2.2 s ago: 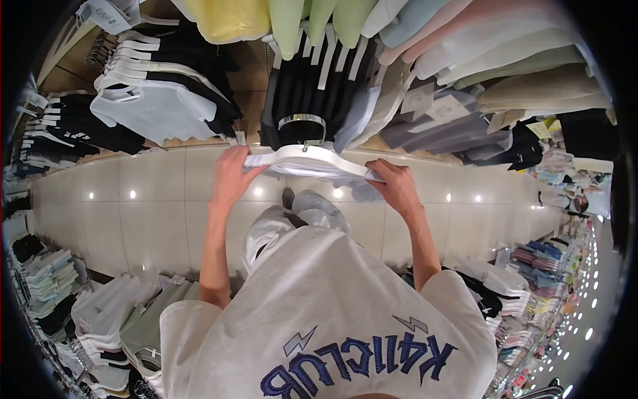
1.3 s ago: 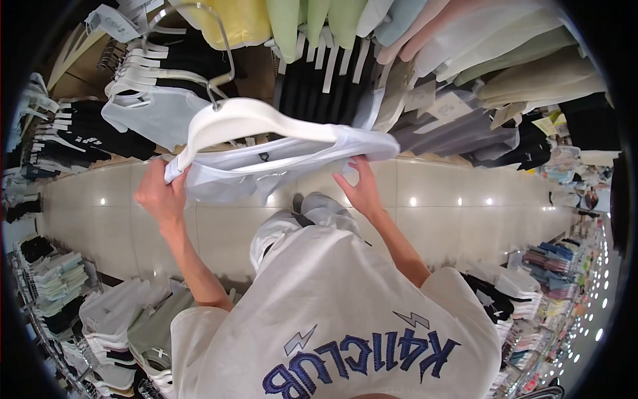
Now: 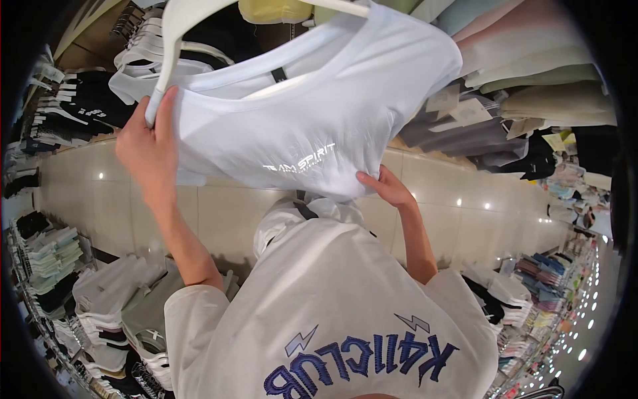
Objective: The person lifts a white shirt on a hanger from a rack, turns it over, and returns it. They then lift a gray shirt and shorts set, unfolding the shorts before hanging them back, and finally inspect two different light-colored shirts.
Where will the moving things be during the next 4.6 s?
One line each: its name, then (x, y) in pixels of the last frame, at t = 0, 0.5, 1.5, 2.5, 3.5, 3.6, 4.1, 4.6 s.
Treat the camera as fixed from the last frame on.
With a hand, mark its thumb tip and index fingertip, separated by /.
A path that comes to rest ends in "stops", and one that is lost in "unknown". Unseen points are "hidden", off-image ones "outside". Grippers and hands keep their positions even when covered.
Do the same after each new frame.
white printed T-shirt on a white hanger: (294, 130) (300, 132) (326, 134) (320, 143) (319, 132) (320, 133) (317, 133) (327, 131)
left hand: (168, 91)/(157, 97) (177, 102)/(158, 129) (254, 120)/(219, 133) (276, 137)/(247, 144) (241, 111)/(213, 133) (241, 111)/(213, 132) (239, 108)/(208, 136) (244, 102)/(215, 124)
right hand: (358, 174)/(353, 167) (349, 197)/(353, 175) (386, 149)/(386, 137) (360, 130)/(350, 130) (338, 178)/(335, 160) (333, 182)/(328, 166) (353, 173)/(342, 150) (375, 168)/(370, 130)

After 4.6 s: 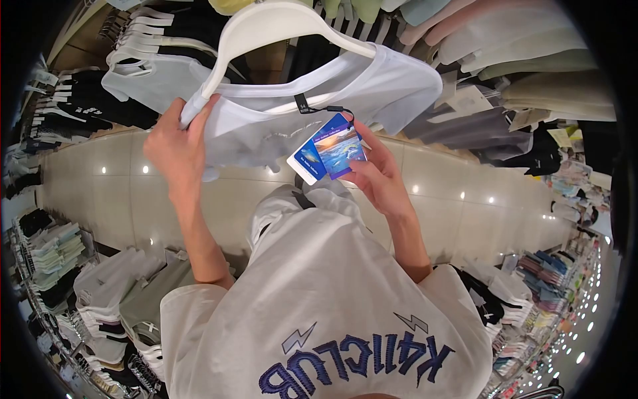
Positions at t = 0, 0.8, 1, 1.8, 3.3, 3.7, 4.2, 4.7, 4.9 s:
white printed T-shirt on a white hanger: (299, 122) (288, 116) (292, 114) (296, 112) (380, 181) (425, 158) (432, 172) (435, 193) (429, 205)
left hand: (211, 97)/(185, 121) (199, 89)/(172, 122) (201, 90)/(175, 123) (211, 88)/(181, 117) (336, 207)/(347, 191) (366, 219)/(375, 207) (311, 123)/(295, 99) (336, 151)/(328, 106) (321, 161)/(323, 155)
right hand: (354, 161)/(350, 119) (331, 164)/(341, 111) (333, 158)/(343, 116) (349, 138)/(347, 118) (432, 86)/(434, 91) (416, 77)/(411, 76) (429, 89)/(413, 94) (438, 128)/(423, 135) (427, 147)/(419, 149)

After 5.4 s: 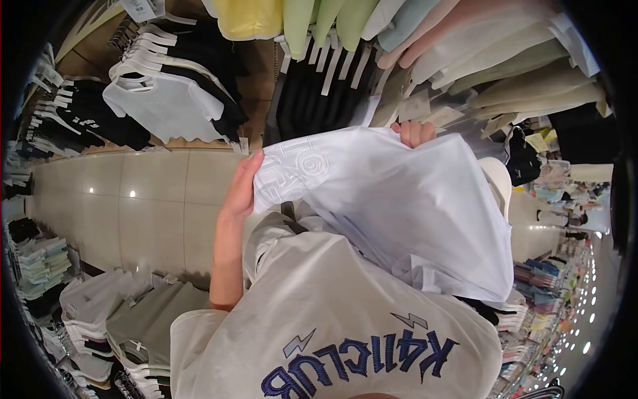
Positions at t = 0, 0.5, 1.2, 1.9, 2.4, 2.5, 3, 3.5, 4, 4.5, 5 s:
white printed T-shirt on a white hanger: (404, 204) (397, 204) (392, 207) (323, 205) (353, 193) (364, 191) (382, 199) (384, 204) (388, 206) (380, 206) (366, 235)
left hand: (262, 153)/(283, 160) (268, 163)/(273, 156) (285, 172)/(275, 174) (280, 247)/(288, 227) (278, 227)/(280, 223) (269, 223)/(272, 222) (264, 204)/(266, 197) (251, 200)/(243, 192) (276, 203)/(279, 192) (291, 210)/(281, 191) (354, 211)/(345, 198)
right hand: (432, 131)/(425, 137) (421, 143)/(415, 148) (395, 132)/(394, 138) (410, 170)/(415, 169) (448, 193)/(451, 194) (457, 196)/(461, 199) (478, 215)/(480, 220) (478, 221)/(481, 225) (477, 228)/(482, 227) (464, 223)/(469, 226) (418, 222)/(421, 222)

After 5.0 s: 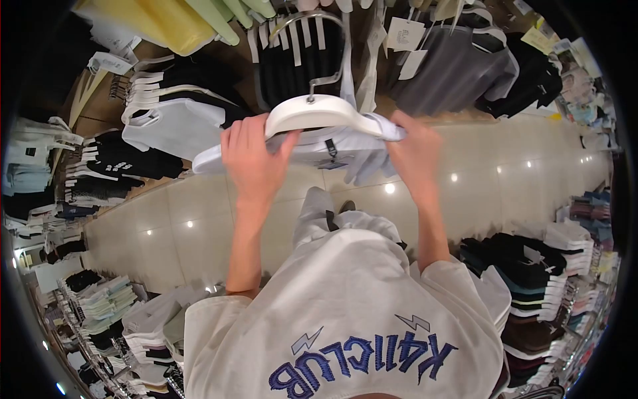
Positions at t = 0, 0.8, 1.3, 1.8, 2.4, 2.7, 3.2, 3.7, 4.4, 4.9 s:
white printed T-shirt on a white hanger: (324, 152) (269, 155) (268, 153) (267, 150) (260, 140) (261, 141) (264, 148) (257, 147) (258, 140) (265, 146)
left hand: (294, 129)/(273, 116) (151, 140)/(148, 139) (158, 139)/(157, 157) (136, 151)/(146, 164) (103, 174)/(118, 184) (100, 181)/(117, 188) (112, 172)/(127, 182) (131, 170)/(144, 180) (141, 163)/(154, 176) (142, 158)/(154, 172)
right hand: (390, 127)/(395, 127) (378, 159)/(376, 157) (389, 147)/(374, 146) (387, 146)/(385, 142) (391, 139)/(388, 133) (393, 132)/(381, 124) (379, 133)/(371, 124) (353, 143)/(376, 119) (357, 146)/(344, 137) (371, 147)/(365, 131)

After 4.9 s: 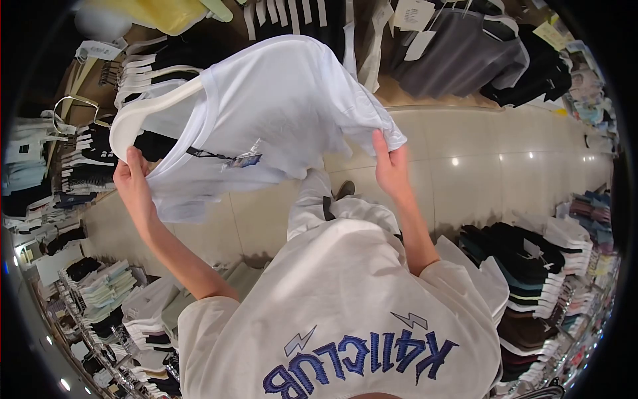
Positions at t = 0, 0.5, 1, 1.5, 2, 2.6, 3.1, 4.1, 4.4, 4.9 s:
white printed T-shirt on a white hanger: (259, 128) (267, 118) (272, 115) (260, 98) (211, 112) (231, 128) (233, 115) (297, 142) (300, 123) (303, 103)
left hand: (129, 146)/(143, 160) (122, 140)/(136, 151) (101, 137)/(116, 146) (33, 172)/(62, 157) (42, 165)/(61, 157) (66, 141)/(82, 155) (83, 133)/(102, 144) (216, 132)/(193, 125) (237, 144)/(230, 131) (225, 133)/(239, 124)
right hand: (377, 130)/(370, 113) (389, 126)/(384, 108) (410, 119)/(407, 113) (325, 132)/(336, 106) (342, 159)/(337, 154) (374, 155)/(353, 153) (343, 158)/(343, 147) (385, 105)/(392, 93) (414, 82)/(423, 75) (438, 70)/(445, 73)

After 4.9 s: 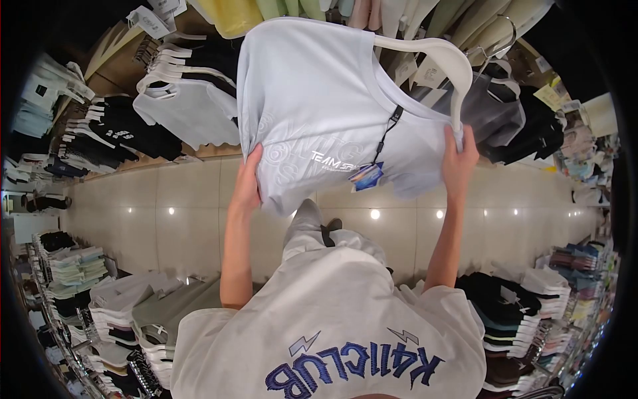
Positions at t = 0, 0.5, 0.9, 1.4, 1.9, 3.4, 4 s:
white printed T-shirt on a white hanger: (334, 135) (324, 161) (295, 167) (251, 143) (236, 107) (248, 78) (214, 58)
left hand: (257, 144)/(266, 141) (279, 175)/(272, 181) (272, 173)/(268, 179) (232, 144)/(231, 149) (211, 133)/(212, 138) (165, 71)/(171, 77) (157, 73)/(161, 82)
right hand: (447, 127)/(452, 130) (403, 169)/(410, 175) (345, 186)/(353, 189) (273, 141)/(277, 146) (266, 90)/(269, 99) (263, 85)/(273, 72) (209, 80)/(218, 65)

